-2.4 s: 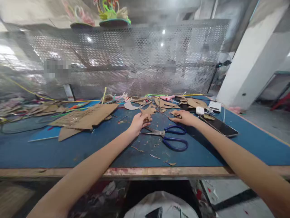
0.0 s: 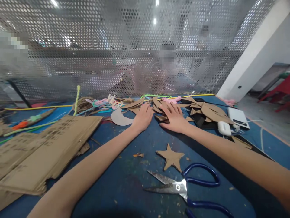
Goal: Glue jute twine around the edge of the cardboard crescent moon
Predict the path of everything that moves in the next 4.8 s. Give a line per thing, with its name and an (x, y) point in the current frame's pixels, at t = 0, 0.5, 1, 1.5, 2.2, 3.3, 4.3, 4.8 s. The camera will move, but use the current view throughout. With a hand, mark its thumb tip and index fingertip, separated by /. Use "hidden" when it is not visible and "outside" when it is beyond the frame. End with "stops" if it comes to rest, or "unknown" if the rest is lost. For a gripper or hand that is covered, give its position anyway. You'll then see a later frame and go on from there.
cardboard star: (171, 157) (168, 156) (199, 107) (207, 111) (207, 111) hidden hidden hidden
pile of cardboard scraps: (157, 107) (164, 106) (164, 106) (164, 107) (163, 109) (160, 110) (153, 106) (157, 105)
left hand: (153, 115)/(155, 109) (166, 135)/(171, 128) (164, 130)/(167, 127) (164, 129)/(167, 126) (164, 132)/(167, 126) (163, 130)/(165, 131) (153, 119)/(153, 113) (156, 115)/(161, 109)
right hand: (162, 124)/(161, 106) (171, 166)/(165, 151) (201, 114)/(198, 108) (177, 123)/(172, 114) (186, 93)/(186, 87) (159, 94)/(161, 86) (181, 115)/(180, 99) (206, 101)/(208, 101)

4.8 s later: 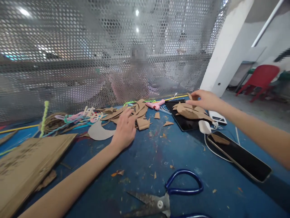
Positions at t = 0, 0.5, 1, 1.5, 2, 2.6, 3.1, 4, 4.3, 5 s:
pile of cardboard scraps: (137, 114) (135, 113) (136, 111) (134, 111) (137, 113) (133, 118) (127, 122) (123, 122) stops
stack of cardboard cutouts: (193, 111) (192, 109) (193, 108) (191, 108) (187, 110) (177, 114) stops
left hand: (138, 125)/(142, 117) (155, 121)/(157, 123) (150, 122)/(152, 121) (149, 122)/(151, 122) (134, 112)/(135, 109) (129, 127)/(135, 117) (127, 115)/(131, 117) (113, 117)/(111, 113) (109, 115)/(107, 112) (129, 105)/(132, 108)
right hand: (185, 103)/(188, 103) (186, 105)/(186, 101) (189, 103)/(188, 97) (187, 114)/(183, 101) unknown

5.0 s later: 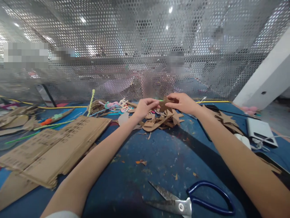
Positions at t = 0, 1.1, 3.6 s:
stack of cardboard cutouts: (225, 121) (225, 121) (209, 120)
left hand: (159, 101)/(159, 104) (147, 106)/(144, 109) (106, 111)/(95, 103)

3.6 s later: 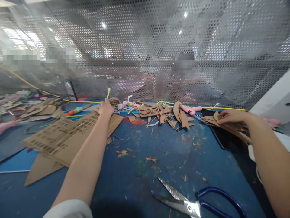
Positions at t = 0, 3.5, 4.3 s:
bundle of jute twine: (113, 103) (118, 72) (155, 132)
brown cardboard crescent moon: hidden (229, 122) (247, 121)
tangle of pastel pipe cleaners: (126, 105) (126, 105) (142, 119)
stack of cardboard cutouts: (224, 124) (224, 121) (234, 126)
left hand: (120, 107)/(111, 99) (115, 69)/(115, 70) (140, 114)/(140, 106)
right hand: (217, 116)/(217, 117) (210, 112)/(210, 109) (224, 103)/(223, 105)

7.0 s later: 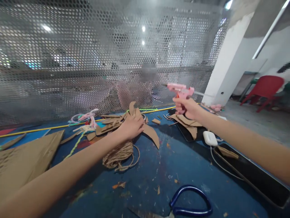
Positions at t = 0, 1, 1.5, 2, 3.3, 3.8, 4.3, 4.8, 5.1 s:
bundle of jute twine: (119, 154) (119, 154) (102, 143) (111, 160) (88, 160) (90, 166) (96, 165) (99, 172) (83, 182)
pink hot glue gun: (181, 92) (171, 131) (165, 138) (165, 138) (164, 141) stops
brown cardboard crescent moon: (147, 130) (132, 117) (126, 122) stops
left hand: (145, 128)/(147, 124) (139, 133)/(138, 131) (113, 150)/(110, 135) (116, 158)/(117, 143) (84, 146)/(101, 137) (88, 148)/(106, 141) (87, 146)/(106, 139) (95, 150)/(114, 140) (103, 167)/(111, 142)
right hand: (172, 96)/(173, 102) (168, 139)/(174, 141) (167, 141)/(169, 143) (171, 143)/(174, 131) (166, 186)/(171, 192) (137, 196)/(132, 190) (118, 177)/(112, 176) (103, 168)/(101, 162) (94, 157)/(94, 160)

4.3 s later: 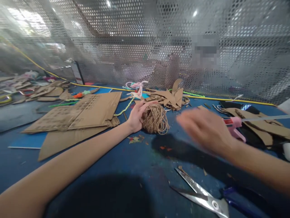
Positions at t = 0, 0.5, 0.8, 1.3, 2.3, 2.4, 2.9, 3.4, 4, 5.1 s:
bundle of jute twine: (154, 118) (158, 124) (156, 125) (165, 119) (160, 115) (160, 111) (159, 114) (155, 111) (160, 112) (174, 111)
left hand: (146, 102)/(157, 103) (150, 108)/(164, 106) (162, 122)/(166, 105) (166, 124)/(166, 107) (153, 106)/(167, 117) (150, 104)/(165, 112) (163, 119)/(163, 114) (162, 117)/(159, 108) (160, 113)/(157, 110) (133, 70)/(133, 65)
right hand: (181, 133)/(172, 132) (156, 124)/(153, 119) (157, 110)/(155, 113) (174, 96)/(173, 101) (168, 107)/(168, 114) (170, 105)/(169, 111) (161, 119)/(162, 120) (173, 105)/(175, 104) (167, 111)/(172, 114) (163, 130)/(159, 117)

